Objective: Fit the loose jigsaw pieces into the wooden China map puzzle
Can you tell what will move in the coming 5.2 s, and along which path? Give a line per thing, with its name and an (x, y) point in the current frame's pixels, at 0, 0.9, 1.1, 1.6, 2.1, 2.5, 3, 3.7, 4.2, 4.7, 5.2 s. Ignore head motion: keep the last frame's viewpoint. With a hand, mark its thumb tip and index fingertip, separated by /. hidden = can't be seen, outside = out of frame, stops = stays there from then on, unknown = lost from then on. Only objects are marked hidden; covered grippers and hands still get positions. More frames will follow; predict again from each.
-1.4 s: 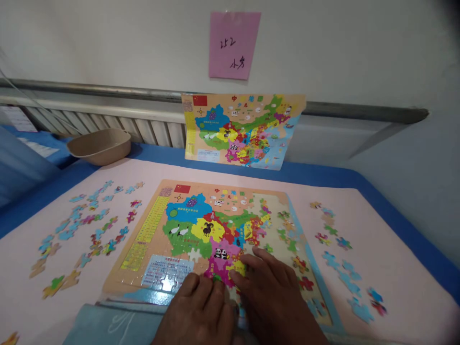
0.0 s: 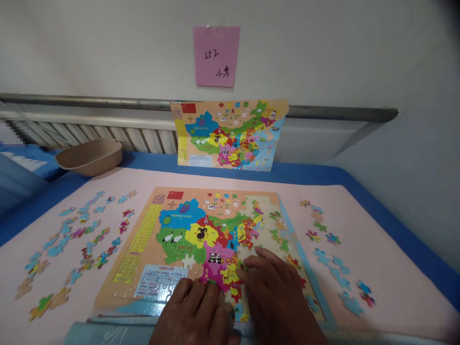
left hand: (236, 320)/(224, 310) (236, 340)/outside (231, 333)/outside (237, 326)/(227, 330) (244, 331)/(230, 307) (250, 336)/(232, 307) (251, 341)/(227, 315) outside/(229, 323) (248, 335)/(229, 321) (253, 341)/(227, 326) (254, 339)/(231, 319)
right hand: (255, 282)/(235, 271) (255, 279)/(241, 282) (253, 279)/(239, 282) (252, 290)/(245, 294) (252, 293)/(248, 302) (250, 296)/(246, 305) (249, 291)/(247, 305) (248, 293)/(246, 306) (238, 290)/(234, 290) (227, 292)/(226, 283) (235, 282)/(229, 286)

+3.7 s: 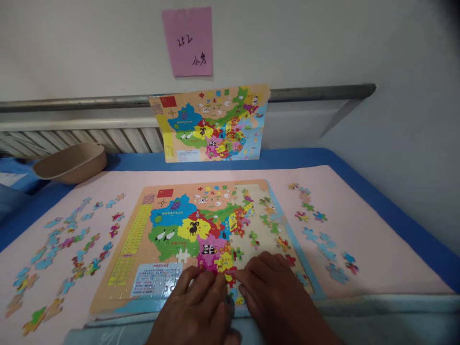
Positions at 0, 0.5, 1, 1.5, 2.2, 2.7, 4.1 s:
left hand: (245, 325)/(224, 308) (240, 316)/(224, 306) (246, 320)/(223, 310) (248, 319)/(226, 304) (239, 318)/(225, 306) (245, 327)/(224, 307) (242, 325)/(223, 305)
right hand: (242, 277)/(240, 289) (233, 276)/(228, 276) (222, 279)/(219, 271) (229, 269)/(223, 274) (238, 266)/(237, 280) stops

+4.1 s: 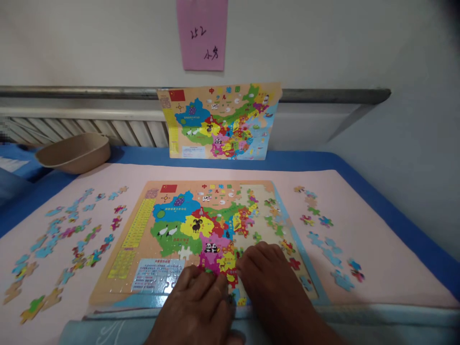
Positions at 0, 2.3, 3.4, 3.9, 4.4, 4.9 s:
right hand: (239, 267)/(241, 279) (241, 259)/(240, 275) (260, 261)/(255, 271) (257, 266)/(255, 272) (251, 268)/(249, 284) (280, 247)/(271, 253)

